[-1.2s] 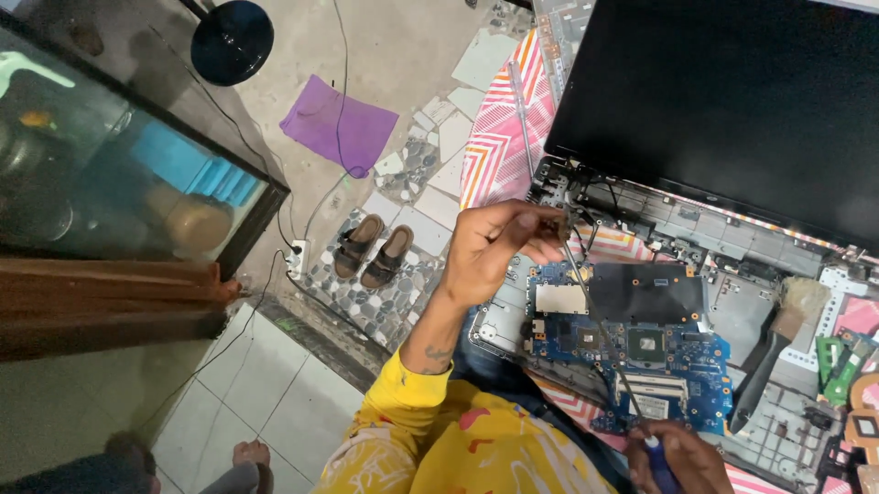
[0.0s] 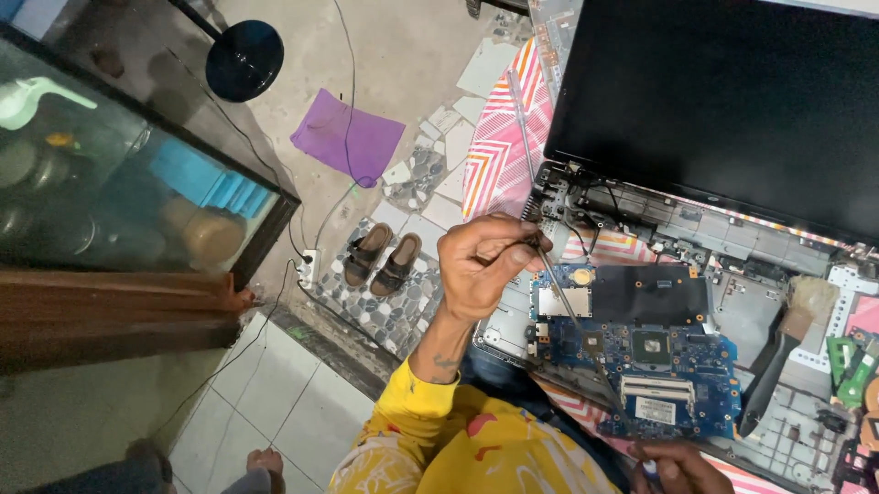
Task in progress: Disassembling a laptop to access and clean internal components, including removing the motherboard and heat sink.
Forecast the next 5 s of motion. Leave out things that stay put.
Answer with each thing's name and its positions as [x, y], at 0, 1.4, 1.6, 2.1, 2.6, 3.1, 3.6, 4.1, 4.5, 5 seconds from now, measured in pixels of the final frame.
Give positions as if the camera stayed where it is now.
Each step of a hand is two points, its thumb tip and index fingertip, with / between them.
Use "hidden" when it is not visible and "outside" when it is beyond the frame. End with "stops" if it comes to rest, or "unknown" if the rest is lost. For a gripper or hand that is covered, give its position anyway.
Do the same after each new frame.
long screwdriver with blue handle: [602, 370] [584, 365] [592, 371] [607, 377] [613, 376] [612, 389] [618, 396] [601, 382] [598, 377] [595, 376]
small metal screws: [536, 242] [519, 238] [530, 242] [550, 252] [567, 252] [579, 262] [579, 269] [566, 243] [566, 246] [575, 267]
left hand: [528, 253]/[527, 230] [521, 256]/[511, 230] [527, 256]/[521, 237] [550, 266]/[545, 256] [568, 271]/[565, 259] [574, 277]/[573, 265] [559, 281]/[549, 229] [559, 240]/[565, 234] [560, 245]/[562, 247] [566, 256]/[569, 256]
right hand: [664, 462]/[641, 455] [661, 467]/[638, 461] [666, 466]/[642, 466] [670, 466]/[656, 452] [654, 461]/[657, 446] [654, 464]/[638, 446] [656, 466]/[634, 457] [633, 466]/[622, 453] [628, 446]/[612, 437] [626, 445]/[604, 445]

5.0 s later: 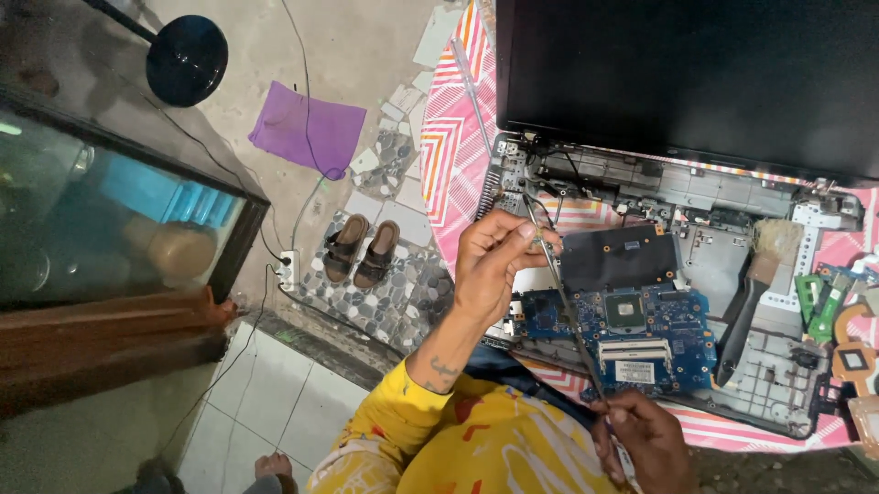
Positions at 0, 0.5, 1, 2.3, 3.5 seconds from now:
left hand: [528, 230]/[530, 230] [529, 232]/[533, 228] [535, 245]/[550, 232] [542, 244]/[540, 228] [541, 236]/[540, 224]
right hand: [616, 407]/[595, 410] [620, 405]/[596, 419] [629, 407]/[605, 411] [616, 399]/[603, 395] [616, 396]/[603, 393]

